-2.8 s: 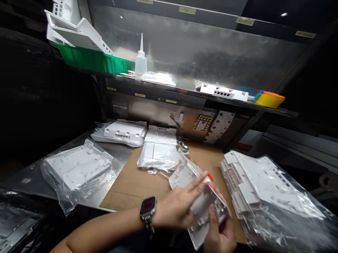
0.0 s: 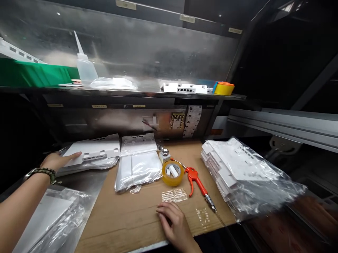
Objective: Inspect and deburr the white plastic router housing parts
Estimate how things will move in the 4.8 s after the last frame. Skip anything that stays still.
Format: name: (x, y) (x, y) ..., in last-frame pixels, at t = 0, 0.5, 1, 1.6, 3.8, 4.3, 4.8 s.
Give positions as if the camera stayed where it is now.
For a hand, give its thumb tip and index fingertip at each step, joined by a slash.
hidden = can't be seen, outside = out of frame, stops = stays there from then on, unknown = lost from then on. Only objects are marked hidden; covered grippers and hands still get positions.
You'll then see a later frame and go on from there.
white plastic router housing: hidden (99, 155) (121, 231) (149, 222) hidden (88, 218) (113, 203)
small white wipe: (173, 171) (173, 171) (173, 171) (173, 171) (174, 164) (167, 150) (129, 210)
right hand: (163, 215)/(156, 211) (164, 216)/(157, 214) (187, 238)/(176, 180) (204, 220)/(188, 182) (171, 163)/(174, 162) (166, 150)/(165, 151) (129, 214)/(128, 207)

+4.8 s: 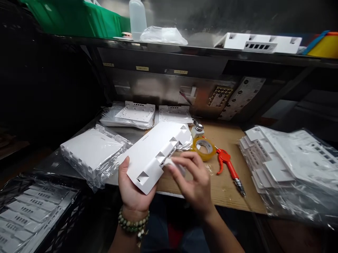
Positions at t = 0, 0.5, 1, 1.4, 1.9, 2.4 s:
white plastic router housing: (156, 153) (162, 157) (164, 157) (166, 155) (162, 153) (171, 161)
small white wipe: (170, 162) (172, 166) (167, 175) (156, 189) (163, 197) (228, 162)
left hand: (130, 158)/(140, 147) (138, 161)/(146, 149) (141, 160)/(152, 149) (143, 158)/(156, 149) (132, 157)/(150, 147) (121, 160)/(146, 146)
right hand: (173, 164)/(173, 159) (174, 174)/(171, 167) (172, 177)/(169, 171) (161, 192)/(158, 187) (172, 196)/(169, 190) (233, 156)/(224, 153)

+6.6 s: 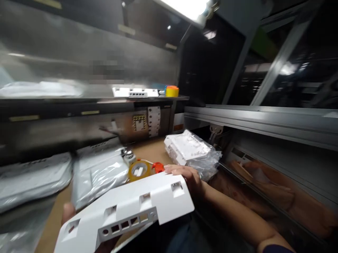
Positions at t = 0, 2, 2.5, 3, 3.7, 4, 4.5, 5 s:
white plastic router housing: (127, 211) (86, 219) (99, 218) (103, 220) (106, 211) (104, 210) (101, 207) (119, 194)
small white wipe: (138, 171) (146, 162) (147, 177) (148, 176) (143, 176) (124, 193) (142, 178) (161, 173)
left hand: (70, 207)/(101, 196) outside/(38, 231) outside/(43, 247) outside/(50, 243) (101, 232)/(99, 215) (107, 225)/(106, 209) (96, 238)/(108, 219) outside/(58, 216)
right hand: (176, 182)/(174, 173) (145, 163)/(145, 161) (149, 174)/(149, 174) (150, 176)/(151, 174) (142, 174)/(143, 171) (126, 192)/(126, 189) (144, 179)/(144, 176) (167, 168)/(160, 168)

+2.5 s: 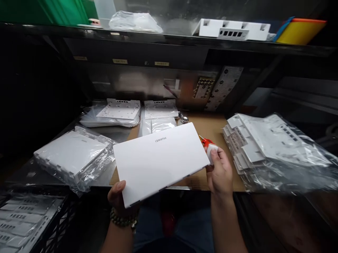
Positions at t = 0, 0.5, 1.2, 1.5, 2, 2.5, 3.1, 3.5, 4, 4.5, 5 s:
white plastic router housing: (160, 162) (164, 166) (168, 160) (166, 159) (166, 156) (179, 152) (136, 154) (140, 149) (144, 149) stops
small white wipe: (212, 151) (215, 151) (211, 148) (191, 156) (220, 151) (245, 157) (187, 118) (185, 119) (145, 173) (137, 189) (153, 178)
left hand: (124, 179)/(127, 158) (125, 181)/(130, 158) (162, 174)/(165, 161) (166, 171)/(170, 160) (161, 177)/(172, 169) (132, 173)/(137, 144) (109, 152)/(124, 137) (105, 144)/(129, 130) (117, 142)/(140, 133) (123, 141)/(142, 134) (112, 146)/(132, 134)
right hand: (213, 148)/(209, 148) (216, 152)/(212, 149) (206, 145)/(207, 142) (187, 154)/(187, 151) (215, 153)/(214, 149) (252, 155)/(236, 150) (188, 118)/(188, 117) (184, 114)/(187, 116) (151, 172)/(148, 167) (147, 189)/(142, 184) (163, 178)/(159, 175)

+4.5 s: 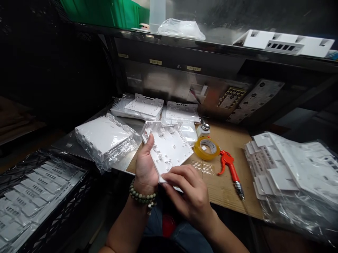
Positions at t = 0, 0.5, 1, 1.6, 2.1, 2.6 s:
white plastic router housing: (167, 148) (167, 146) (159, 150) (181, 169) (182, 174) (178, 175)
small white wipe: (166, 180) (177, 175) (214, 157) (183, 153) (197, 148) (228, 146)
left hand: (152, 134)/(167, 132) (141, 137)/(158, 130) (128, 141)/(145, 133) (173, 155)/(168, 142) (175, 158)/(166, 141) (153, 161)/(152, 141)
right hand: (168, 184)/(165, 178) (183, 178)/(181, 174) (217, 161)/(215, 157) (190, 155)/(192, 149) (201, 149)/(201, 145) (233, 146)/(229, 144)

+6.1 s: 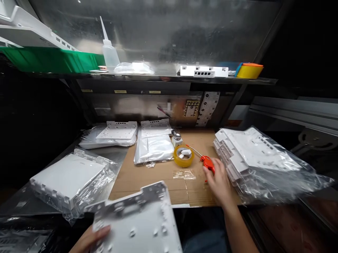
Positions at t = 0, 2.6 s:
right hand: (203, 167)/(206, 160) (216, 174)/(212, 169)

